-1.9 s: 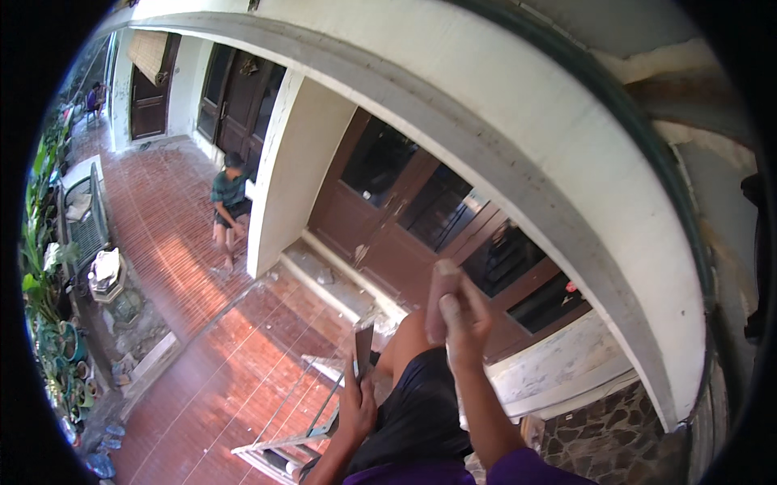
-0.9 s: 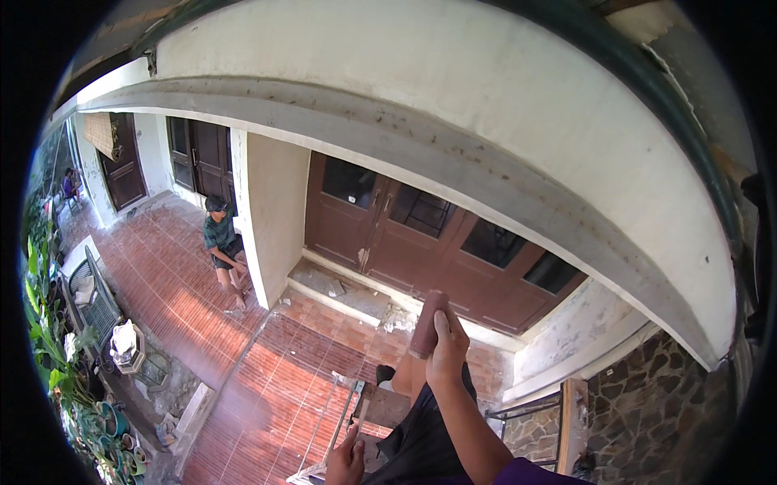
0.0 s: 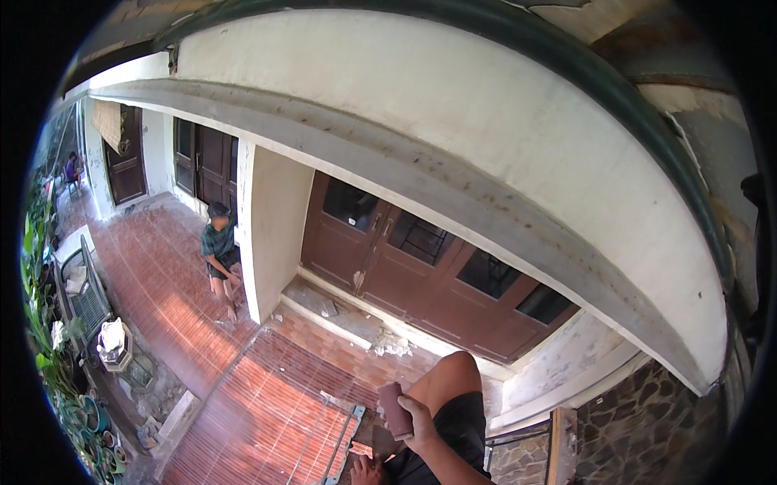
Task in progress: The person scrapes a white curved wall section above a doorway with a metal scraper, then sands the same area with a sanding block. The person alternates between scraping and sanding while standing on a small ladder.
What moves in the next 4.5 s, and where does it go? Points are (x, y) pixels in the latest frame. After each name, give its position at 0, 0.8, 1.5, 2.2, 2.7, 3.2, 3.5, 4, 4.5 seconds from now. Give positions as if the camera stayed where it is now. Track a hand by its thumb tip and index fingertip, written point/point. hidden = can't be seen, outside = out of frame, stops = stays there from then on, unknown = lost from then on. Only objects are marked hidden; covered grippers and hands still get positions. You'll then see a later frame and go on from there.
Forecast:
sanding block: (396, 410) (349, 451) (352, 451) (359, 438) (363, 435) (374, 439) (430, 374) (501, 114) (496, 103)
left hand: (385, 469)/(379, 455) (339, 447)/(324, 432) (340, 440)/(332, 428) (355, 433)/(340, 420) (363, 429)/(352, 417) (370, 430)/(374, 426) (373, 455)/(342, 436) (374, 466)/(349, 444) (368, 465)/(348, 443)
right hand: (399, 398)/(386, 394) (353, 446)/(346, 442) (353, 450)/(346, 439) (365, 442)/(359, 434) (370, 442)/(366, 429) (374, 446)/(374, 435) (425, 387)/(433, 366) (511, 140)/(489, 102) (499, 134)/(479, 101)

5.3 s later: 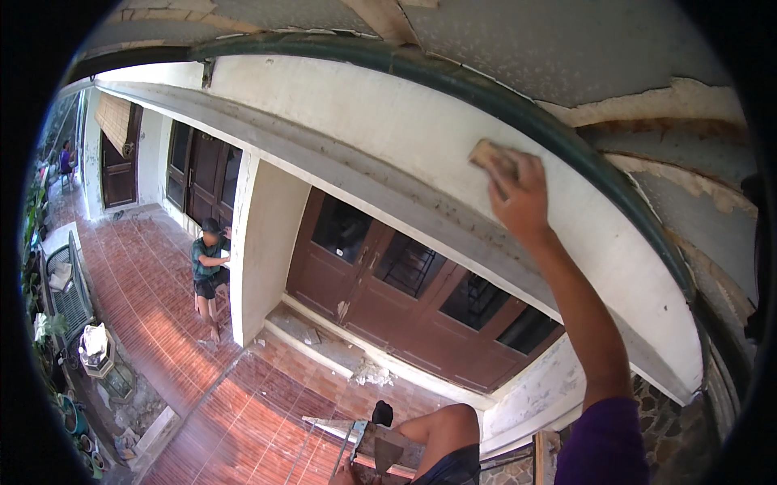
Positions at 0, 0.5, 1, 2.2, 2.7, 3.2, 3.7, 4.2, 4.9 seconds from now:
metal scraper: (384, 460) (385, 459) (385, 459) (385, 461) (383, 459) (382, 458) (386, 459) (379, 462) (368, 473)
sanding block: (494, 161) (474, 170) (493, 196) (556, 239) (457, 139) (405, 155) (546, 236) (394, 455) (385, 462)
right hand: (497, 179)/(492, 157) (481, 183)/(468, 164) (511, 200)/(501, 184) (560, 251)/(553, 232) (464, 160)/(448, 141) (418, 171)/(401, 153) (536, 252)/(536, 231) (393, 459)/(397, 445) (382, 469)/(387, 455)

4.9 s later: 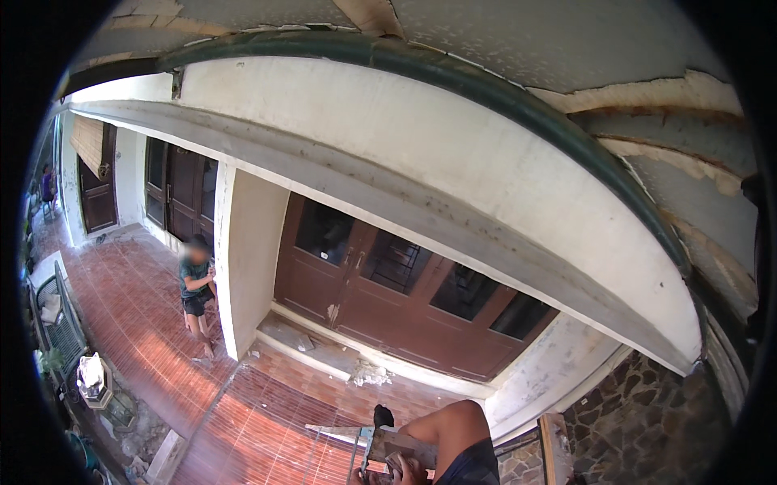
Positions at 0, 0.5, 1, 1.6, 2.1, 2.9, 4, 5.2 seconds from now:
metal scraper: (381, 478) hidden hidden outside outside outside (379, 462) (492, 152)
sanding block: (397, 464) (401, 464) (403, 462) (399, 467) (396, 468) (392, 467) (431, 472) (426, 471)
left hand: (374, 475)/(361, 469) (390, 476)/(369, 469) (391, 480)/(372, 472) (386, 483)/(365, 474) outside/(358, 476) outside/(346, 478) outside/(370, 474) (466, 205)/(476, 176)
right hand: (395, 472)/(398, 458) (396, 467)/(398, 453) (397, 467)/(399, 450) (393, 471)/(397, 454) (390, 474)/(394, 457) (386, 473)/(390, 457) (422, 476)/(433, 465) (418, 478)/(427, 462)

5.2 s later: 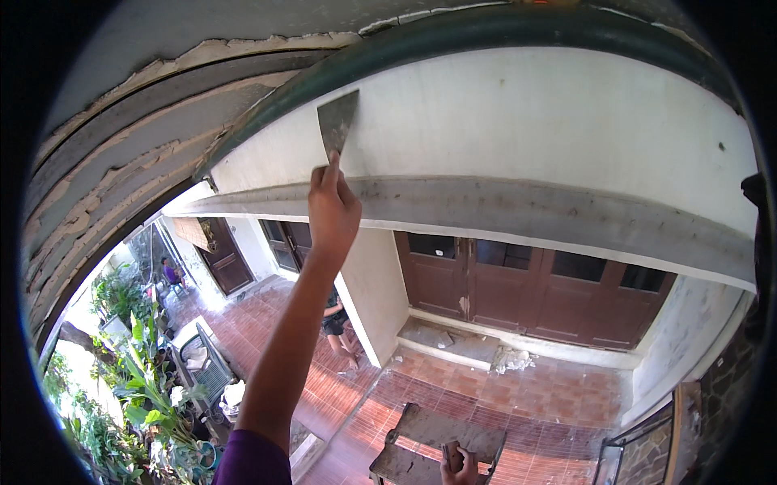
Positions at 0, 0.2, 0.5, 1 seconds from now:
metal scraper: (336, 131) (354, 170) (336, 119) (351, 158)
left hand: (339, 184)/(337, 157) (351, 214)/(348, 184) (336, 176)/(337, 148) (348, 210)/(350, 184)

